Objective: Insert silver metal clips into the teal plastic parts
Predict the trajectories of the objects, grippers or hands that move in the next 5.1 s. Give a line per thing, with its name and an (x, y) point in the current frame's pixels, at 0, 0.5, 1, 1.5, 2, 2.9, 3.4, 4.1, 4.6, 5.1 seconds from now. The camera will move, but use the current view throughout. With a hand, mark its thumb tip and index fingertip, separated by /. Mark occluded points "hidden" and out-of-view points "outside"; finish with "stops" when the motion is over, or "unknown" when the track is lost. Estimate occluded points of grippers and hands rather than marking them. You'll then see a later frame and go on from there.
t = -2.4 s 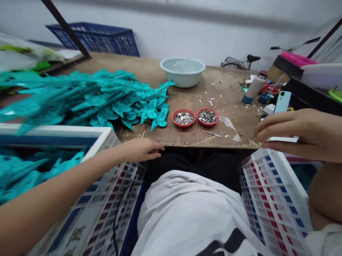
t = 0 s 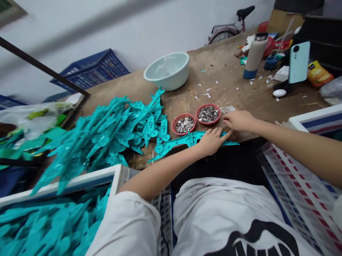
long curved teal plastic part: (191, 139) (197, 143) stops
left hand: (217, 142)/(231, 131) (186, 171)/(198, 156) (181, 150)/(191, 142) (184, 143)/(185, 134) (183, 143)/(185, 134) (182, 141)/(185, 133) (180, 137)/(182, 136) (181, 137)/(184, 135) (179, 128)/(182, 131) (184, 134)/(190, 134)
right hand: (223, 120)/(224, 123) (218, 118)/(216, 119) (212, 118)/(210, 121) (210, 116)/(209, 119) (215, 132)/(212, 136) (212, 130)/(211, 136) (213, 130)/(214, 135) (215, 134)/(217, 138) (215, 134)/(216, 137) unknown

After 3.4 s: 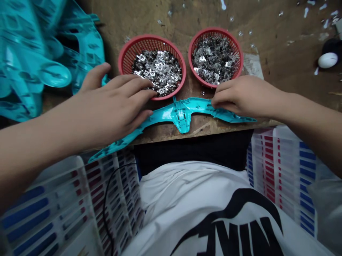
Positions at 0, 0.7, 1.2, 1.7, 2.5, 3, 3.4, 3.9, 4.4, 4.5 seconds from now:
left hand: (147, 106)/(152, 96) (150, 104)/(155, 94) (144, 82)/(152, 89) (158, 100)/(168, 96) (160, 100)/(166, 96) (157, 98)/(166, 89) (156, 87)/(152, 84) (214, 177)/(184, 164) (200, 165)/(194, 157) (192, 164)/(199, 148)
right hand: (215, 103)/(212, 109) (216, 110)/(214, 116) (216, 112)/(214, 114) unknown

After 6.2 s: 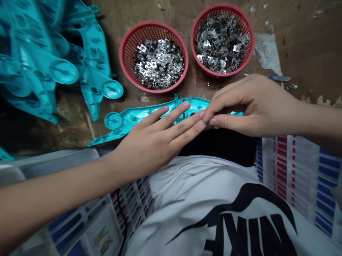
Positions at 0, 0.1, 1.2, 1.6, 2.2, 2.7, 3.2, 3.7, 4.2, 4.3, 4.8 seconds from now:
left hand: (178, 139)/(205, 125) (179, 139)/(205, 125) (179, 144)/(203, 129) (176, 140)/(204, 129) (174, 141)/(205, 128) (173, 139)/(205, 126) (173, 138)/(206, 127) (172, 140)/(205, 127) stops
right hand: (208, 119)/(196, 125) (208, 118)/(195, 124) (206, 120)/(200, 133) (206, 120)/(198, 131) (207, 119)/(200, 131) (207, 119)/(202, 129) (207, 119)/(202, 128) (207, 119)/(200, 131) (207, 120)/(201, 135) (207, 120)/(202, 136) (206, 124)/(201, 138)

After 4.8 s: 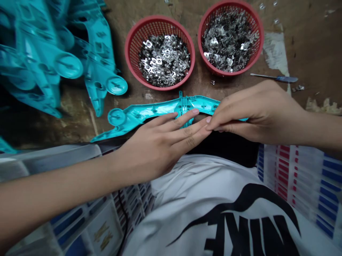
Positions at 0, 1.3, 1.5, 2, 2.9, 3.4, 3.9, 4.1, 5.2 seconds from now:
left hand: (175, 140)/(210, 129) (179, 139)/(212, 128) (177, 139)/(216, 127) (179, 140)/(216, 127) (177, 141)/(217, 126) (173, 144)/(214, 128) (175, 146)/(212, 132) (179, 145)/(212, 132) outside
right hand: (212, 123)/(206, 137) (214, 123)/(207, 134) (213, 123)/(210, 133) (211, 126)/(209, 134) (214, 123)/(208, 135) (215, 126)/(208, 141) (212, 131)/(206, 139) (215, 129)/(208, 142) unknown

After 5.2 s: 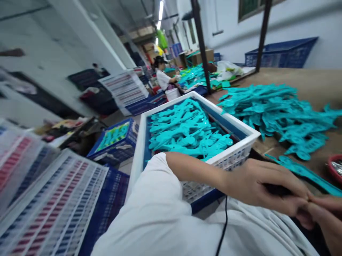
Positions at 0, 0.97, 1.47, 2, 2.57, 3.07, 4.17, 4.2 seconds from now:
left hand: (303, 215)/(290, 200) outside/(257, 226) (253, 211)/(246, 199) (258, 192)/(242, 182) (255, 190)/(248, 189) (253, 192)/(253, 192) stops

